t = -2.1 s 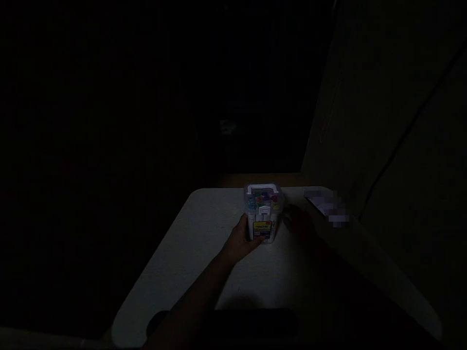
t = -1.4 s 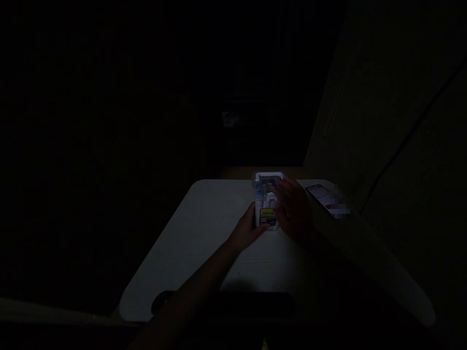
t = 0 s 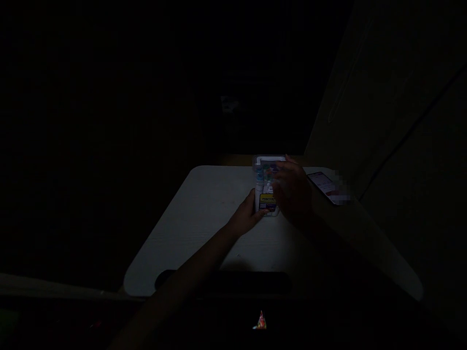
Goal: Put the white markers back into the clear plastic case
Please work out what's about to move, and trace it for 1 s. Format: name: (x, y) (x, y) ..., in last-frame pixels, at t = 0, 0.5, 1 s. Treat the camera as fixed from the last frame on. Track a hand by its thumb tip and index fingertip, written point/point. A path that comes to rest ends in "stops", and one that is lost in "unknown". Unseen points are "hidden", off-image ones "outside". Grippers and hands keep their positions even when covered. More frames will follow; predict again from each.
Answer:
right hand: (274, 184)/(271, 179) (288, 154)/(277, 137) (271, 160)/(270, 167)

